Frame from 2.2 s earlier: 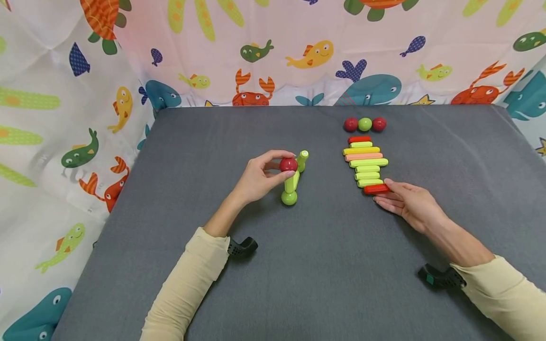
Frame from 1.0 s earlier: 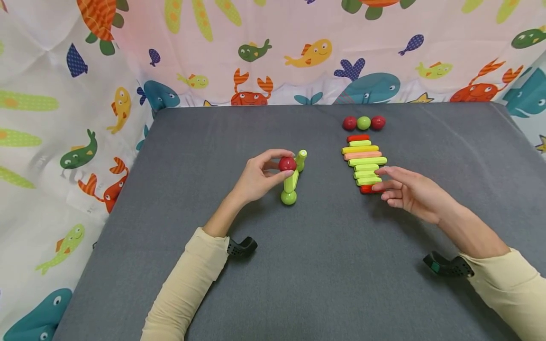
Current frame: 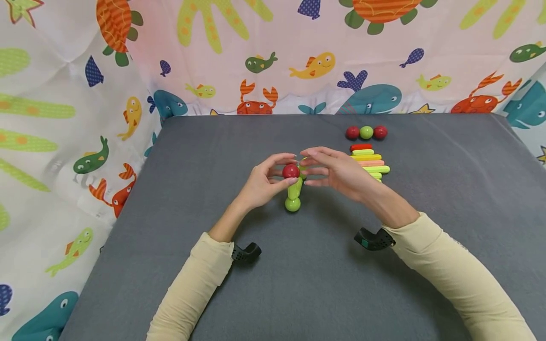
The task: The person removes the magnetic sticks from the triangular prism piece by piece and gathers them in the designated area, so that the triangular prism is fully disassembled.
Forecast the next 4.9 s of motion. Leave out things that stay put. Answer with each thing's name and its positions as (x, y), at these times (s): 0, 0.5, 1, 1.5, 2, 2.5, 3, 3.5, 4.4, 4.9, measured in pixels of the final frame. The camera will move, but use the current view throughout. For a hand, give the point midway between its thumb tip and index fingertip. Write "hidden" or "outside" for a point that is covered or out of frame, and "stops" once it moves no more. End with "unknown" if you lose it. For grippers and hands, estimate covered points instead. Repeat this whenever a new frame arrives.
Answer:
red magnetic ball: (291, 171) (293, 172) (291, 172) (291, 169) (292, 169) (293, 163) (296, 162) (309, 156) (348, 138) (366, 132)
right hand: (307, 155) (299, 159) (294, 167) (294, 165) (295, 165) (298, 158) (300, 156) (311, 150) (351, 133) (369, 127)

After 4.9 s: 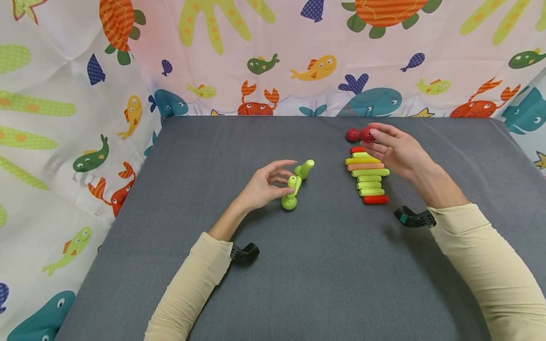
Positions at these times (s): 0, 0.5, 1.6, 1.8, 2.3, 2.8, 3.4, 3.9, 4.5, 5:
red magnetic ball: (368, 134) (385, 129) (397, 133) (396, 134) stops
right hand: (370, 130) (388, 124) (396, 127) (395, 128) (393, 130) (397, 128) (407, 121) (365, 123) (325, 142) (308, 156)

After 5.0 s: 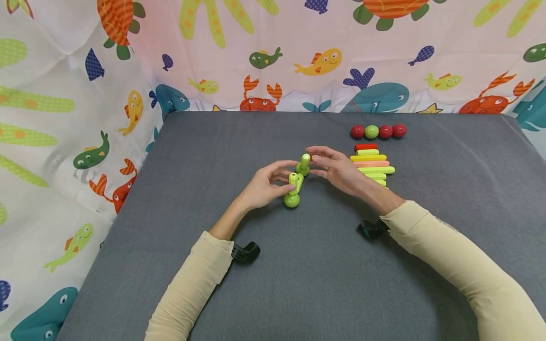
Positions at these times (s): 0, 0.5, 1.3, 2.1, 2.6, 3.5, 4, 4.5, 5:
short lime magnetic stick: (305, 161) (305, 161) (307, 156) (313, 150) (313, 149) (322, 145) (346, 143) (370, 149) (387, 173)
right hand: (311, 154) (305, 160) (307, 156) (313, 144) (315, 142) (324, 137) (347, 133) (373, 142) (388, 162)

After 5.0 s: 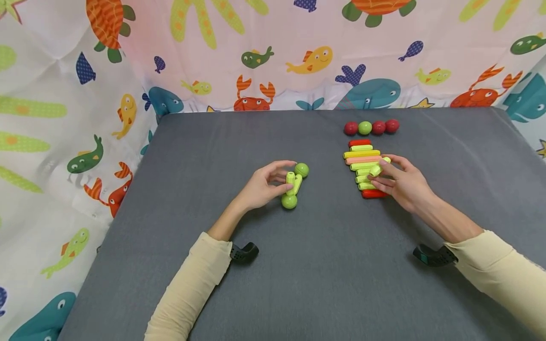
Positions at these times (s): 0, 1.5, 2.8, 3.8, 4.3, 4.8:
short lime magnetic stick: (379, 168) (370, 201) stops
green magnetic ball: (301, 170) (302, 170) (304, 169) (307, 172) (310, 167) (311, 166)
short lime magnetic stick: (290, 182) (291, 181) (293, 181) (285, 177) (285, 171) (285, 171)
green magnetic ball: (289, 201) (289, 200) (290, 199) (284, 195) (284, 188) (285, 188)
right hand: (380, 157) (388, 195) (336, 167) (304, 165) (308, 159) (312, 157)

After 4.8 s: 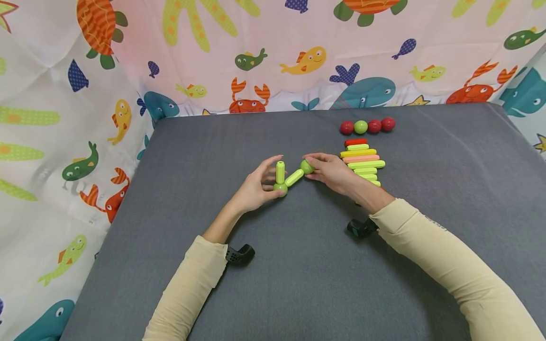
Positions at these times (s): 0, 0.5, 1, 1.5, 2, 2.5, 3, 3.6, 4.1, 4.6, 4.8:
green magnetic ball: (307, 167) (308, 166) (306, 166) (310, 163) (323, 149) (360, 127) (396, 117) (403, 122) (399, 122) stops
right hand: (308, 158) (309, 156) (305, 157) (310, 155) (324, 142) (364, 120) (399, 108) (406, 115) (400, 117) (403, 116) (411, 112)

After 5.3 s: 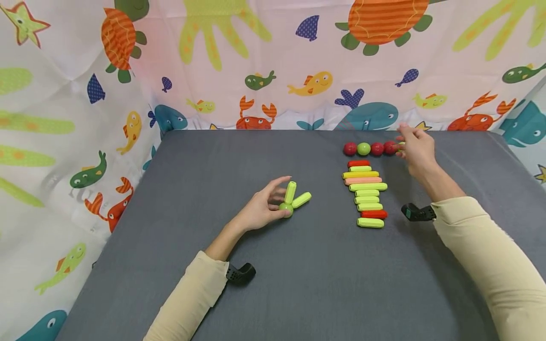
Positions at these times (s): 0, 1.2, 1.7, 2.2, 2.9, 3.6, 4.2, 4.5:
short lime magnetic stick: (290, 192) (295, 195) (294, 193) (301, 185) (331, 185) (371, 206) (381, 229) (379, 233)
right hand: (398, 128) (300, 182) (297, 184) (304, 175) (335, 172) (376, 194) (388, 222) (388, 226)

